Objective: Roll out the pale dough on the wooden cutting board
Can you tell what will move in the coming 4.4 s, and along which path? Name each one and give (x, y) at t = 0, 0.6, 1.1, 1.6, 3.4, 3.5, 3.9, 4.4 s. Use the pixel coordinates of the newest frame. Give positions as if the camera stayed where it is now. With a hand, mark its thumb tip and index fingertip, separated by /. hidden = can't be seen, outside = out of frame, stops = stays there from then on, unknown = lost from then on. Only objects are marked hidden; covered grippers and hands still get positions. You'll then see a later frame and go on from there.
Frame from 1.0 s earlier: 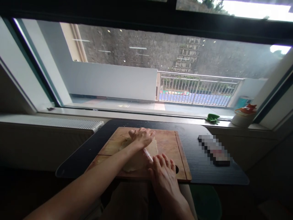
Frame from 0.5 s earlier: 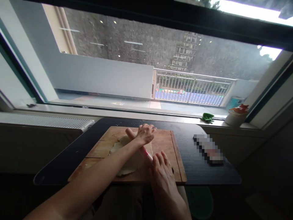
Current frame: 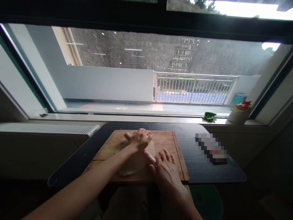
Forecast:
wooden rolling pin with red label: (146, 153) (144, 152) (150, 146) (145, 149) (147, 138) (145, 142) (139, 141) (142, 136)
left hand: (151, 135)/(151, 136) (146, 140)/(147, 140) (158, 130)/(156, 131) (146, 140)/(146, 139) (147, 130)/(146, 131) unknown
right hand: (153, 165)/(155, 156) (154, 167)/(153, 156) (157, 152)/(161, 150) (148, 163)/(154, 151) (156, 136)/(159, 135) (154, 141)/(158, 138) (151, 135)/(154, 137) (151, 126)/(153, 129)

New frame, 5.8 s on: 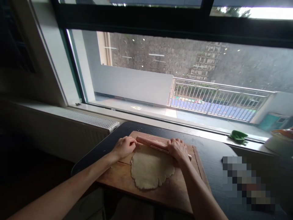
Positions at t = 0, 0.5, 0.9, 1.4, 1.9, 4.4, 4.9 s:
left hand: (134, 143)/(136, 146) (136, 147)/(137, 151) (138, 148)/(137, 154) (137, 147)/(138, 150) (137, 153)/(141, 152) (140, 147)/(141, 151) (137, 150)/(141, 153)

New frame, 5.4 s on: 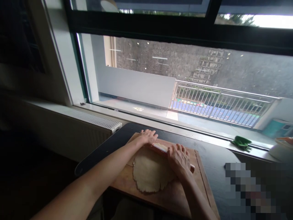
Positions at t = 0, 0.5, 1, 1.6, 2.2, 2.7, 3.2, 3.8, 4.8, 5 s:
wooden rolling pin with red label: (165, 151) (160, 164) (166, 155) (160, 165) (164, 162) (165, 146) (165, 150) (163, 161) (164, 162) (165, 159)
left hand: (157, 141)/(156, 140) (151, 145)/(150, 141) (161, 139)/(160, 138) (154, 142)/(152, 138) unknown
right hand: (171, 149)/(172, 150) (160, 180)/(166, 164) (170, 164)/(172, 155) (167, 188)/(168, 170) (169, 181)/(171, 164) unknown

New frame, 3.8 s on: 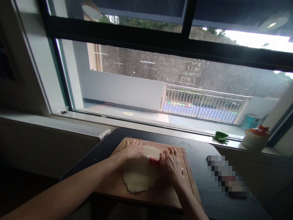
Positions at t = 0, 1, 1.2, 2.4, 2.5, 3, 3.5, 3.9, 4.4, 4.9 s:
wooden rolling pin with red label: (153, 161) (154, 162) (155, 159) (151, 179) (150, 183) (159, 167) stops
left hand: (144, 150)/(144, 146) (148, 149)/(146, 142) (149, 144)/(145, 137) (142, 172)/(142, 163) (139, 179)/(142, 166) (141, 191)/(146, 188) (146, 183)/(145, 189) (148, 184)/(147, 189) (156, 182)/(155, 189) unknown
right hand: (163, 154)/(164, 155) (161, 152)/(163, 155) (161, 150)/(163, 153) (157, 186)/(160, 172) (158, 194)/(159, 178) (166, 176)/(167, 174) stops

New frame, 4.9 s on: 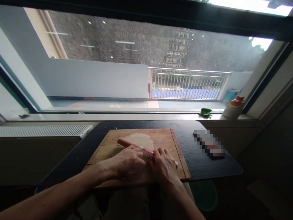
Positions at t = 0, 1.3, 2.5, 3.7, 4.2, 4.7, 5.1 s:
wooden rolling pin with red label: (146, 152) (145, 162) (144, 172) (153, 167) (147, 176) (171, 179) (166, 180)
right hand: (153, 159)/(154, 156) (157, 177)/(151, 169) (152, 203)/(149, 175) (162, 191)/(158, 173) (155, 203)/(152, 178) unknown

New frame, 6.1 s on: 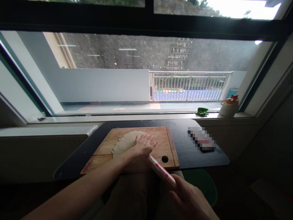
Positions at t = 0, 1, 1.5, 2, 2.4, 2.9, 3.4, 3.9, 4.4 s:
wooden rolling pin with red label: (159, 169) (161, 167) (162, 164) (164, 163) (161, 164) (161, 164) (155, 168) (163, 161) (160, 163)
left hand: (156, 142)/(154, 138) (157, 139)/(155, 137) (158, 136)/(155, 134) (160, 133)/(157, 130) (154, 132)/(154, 131) (160, 131)/(159, 130) (153, 135)/(151, 132) (167, 131)/(163, 126) (161, 132)/(158, 129)
right hand: (175, 192)/(169, 178) (178, 188)/(173, 179) (180, 187)/(175, 180) (181, 183)/(179, 179) (180, 188)/(175, 179) unknown

